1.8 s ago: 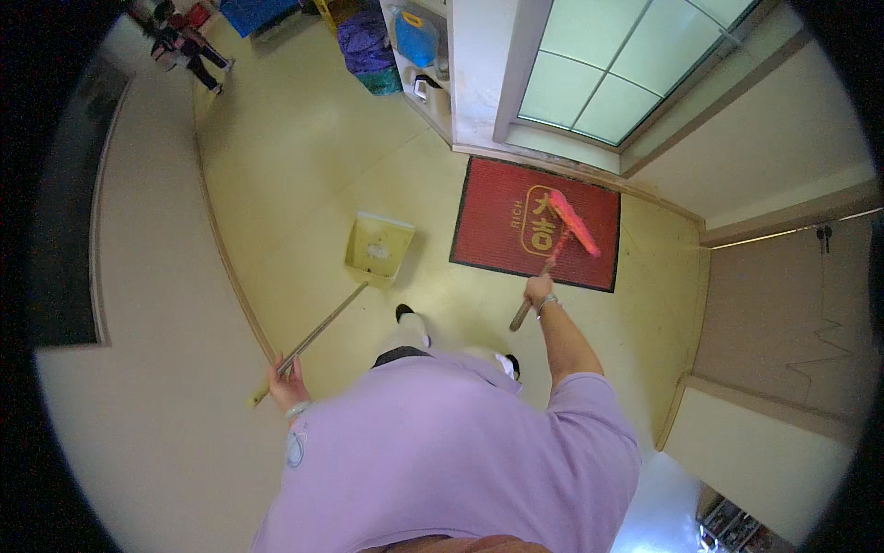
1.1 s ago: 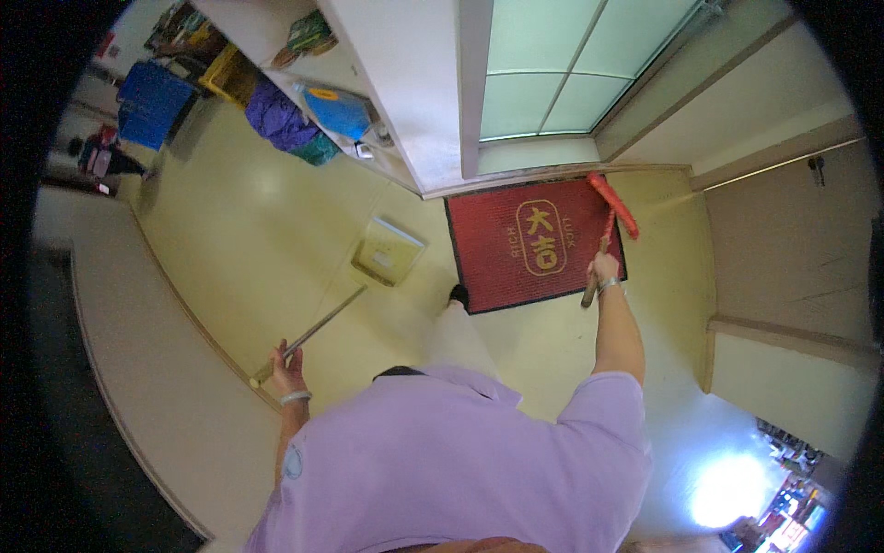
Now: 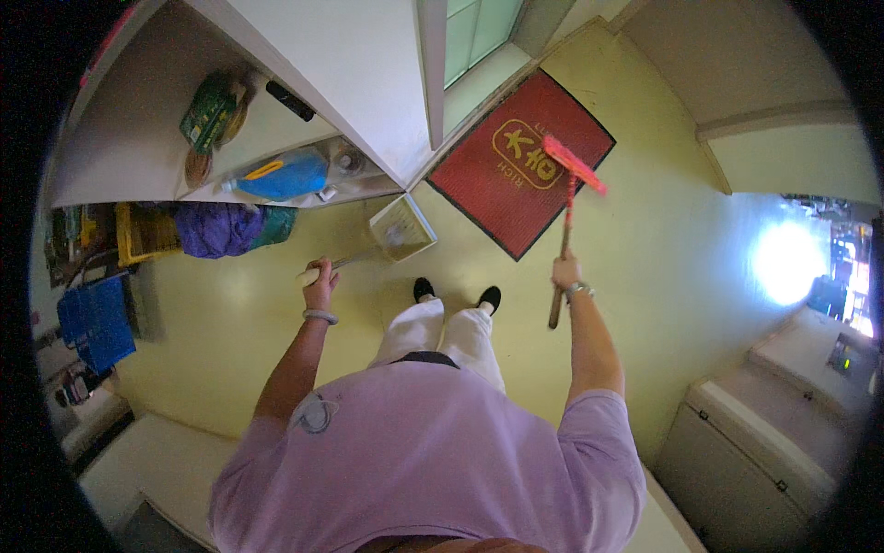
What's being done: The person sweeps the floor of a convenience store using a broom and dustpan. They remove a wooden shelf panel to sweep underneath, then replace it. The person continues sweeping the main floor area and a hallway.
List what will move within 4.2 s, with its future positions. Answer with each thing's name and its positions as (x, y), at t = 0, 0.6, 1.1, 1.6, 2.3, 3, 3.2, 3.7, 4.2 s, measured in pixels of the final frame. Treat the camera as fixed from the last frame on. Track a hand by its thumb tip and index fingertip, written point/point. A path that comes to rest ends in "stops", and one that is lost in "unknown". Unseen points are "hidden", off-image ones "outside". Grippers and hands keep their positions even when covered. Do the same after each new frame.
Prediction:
red broom with long handle: (569, 200) (554, 241) (480, 254) (505, 235) (541, 289) (542, 286) (539, 279) (612, 240) (600, 270)
long-handled pale yellow dustpan: (399, 229) (395, 235) (403, 243) (407, 243) (404, 244) (410, 246) (414, 244) stops
left hand: (326, 260)/(324, 262) (327, 253)/(324, 258) (348, 252)/(344, 255) (351, 243)/(348, 246) (349, 244)/(348, 250) (347, 241)/(346, 246) (348, 241)/(344, 245) stops
right hand: (554, 264)/(554, 264) (557, 330)/(562, 317) (530, 359)/(526, 343) (511, 330)/(515, 311) (568, 398)/(565, 398) (556, 379)/(556, 389) (562, 363)/(560, 372) (616, 397)/(615, 396) (593, 394)/(590, 397)

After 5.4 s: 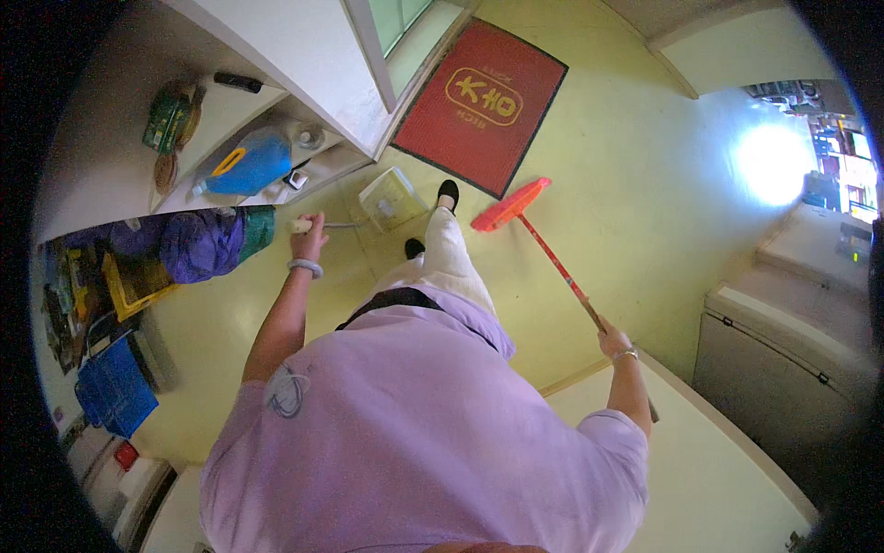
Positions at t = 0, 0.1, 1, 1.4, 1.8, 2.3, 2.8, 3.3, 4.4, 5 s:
red broom with long handle: (537, 238) (542, 254) (541, 248) (636, 156) (564, 237) (550, 261) (534, 253) (441, 233) (461, 222) (333, 273)
long-handled pale yellow dustpan: (391, 200) (391, 203) (398, 201) (398, 202) (391, 204) (387, 202) (379, 201) (369, 201) (371, 276) (335, 328)
left hand: (319, 213)/(317, 219) (320, 216)/(318, 221) (317, 209)/(314, 216) (316, 204)/(313, 211) (321, 210)/(318, 215) (323, 210)/(321, 215) (326, 214)/(325, 220) (334, 217)/(330, 225) (327, 299)/(332, 305) (313, 367)/(317, 364)
right hand: (604, 333)/(601, 312) (600, 338)/(597, 317) (573, 312)/(571, 312) (656, 301)/(663, 297) (564, 317)/(561, 325) (549, 320)/(547, 328) (525, 290)/(529, 296) (496, 284)/(493, 290) (491, 302)/(495, 295) (411, 307)/(408, 302)

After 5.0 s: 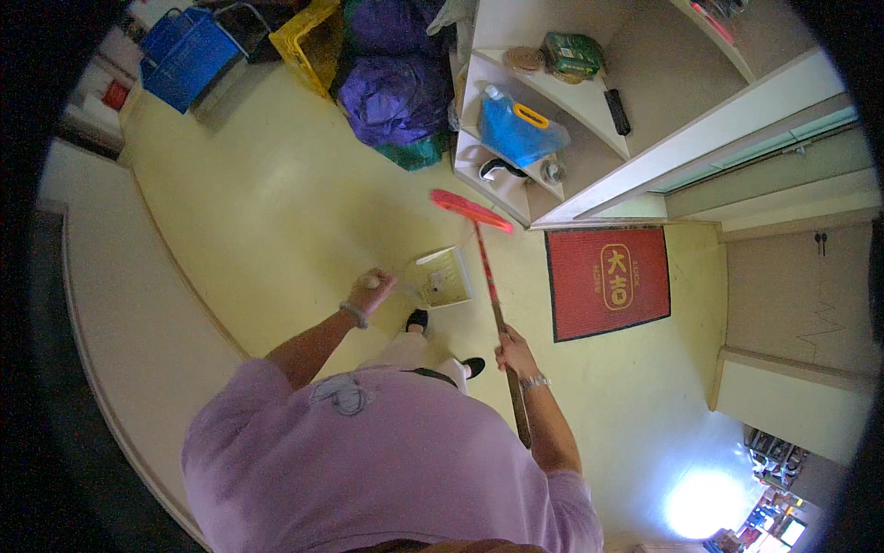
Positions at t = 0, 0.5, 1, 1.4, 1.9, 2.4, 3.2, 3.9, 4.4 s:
red broom with long handle: (483, 252) (437, 221) (543, 314) (588, 308) (551, 343) (672, 293) (661, 280) (626, 291) (645, 315)
long-handled pale yellow dustpan: (439, 279) (407, 272) (431, 280) (474, 289) (488, 292) (520, 293) (563, 287) (564, 278) (556, 283)
left hand: (385, 275)/(387, 278) (327, 292)/(327, 295) (353, 273)/(349, 275) (395, 261)/(387, 262) (439, 252)/(430, 253) (452, 267)/(443, 271) (498, 270)/(491, 275) (512, 262)/(503, 265) (506, 267)/(495, 271)
right hand: (500, 333)/(495, 328) (448, 266)/(448, 269) (541, 380)/(541, 373) (543, 340)/(544, 339) (512, 427)/(514, 419) (642, 329)/(637, 326) (659, 361)/(660, 350) (596, 364)/(607, 354) (641, 393)/(638, 384)

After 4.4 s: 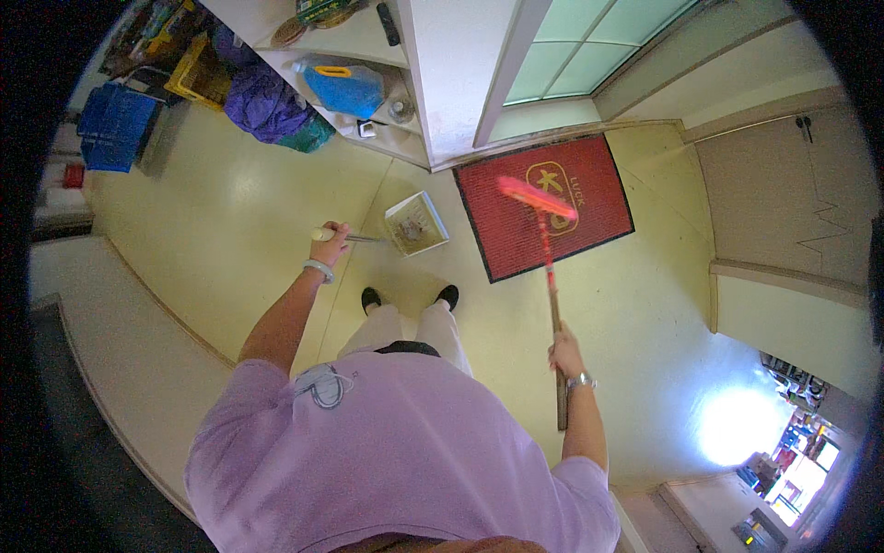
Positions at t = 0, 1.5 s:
red broom with long handle: (546, 238) (417, 275)
long-handled pale yellow dustpan: (414, 225) (379, 265)
left hand: (345, 226)/(340, 232) (347, 266)/(343, 268)
right hand: (556, 337)/(555, 325) (514, 351)/(504, 346)

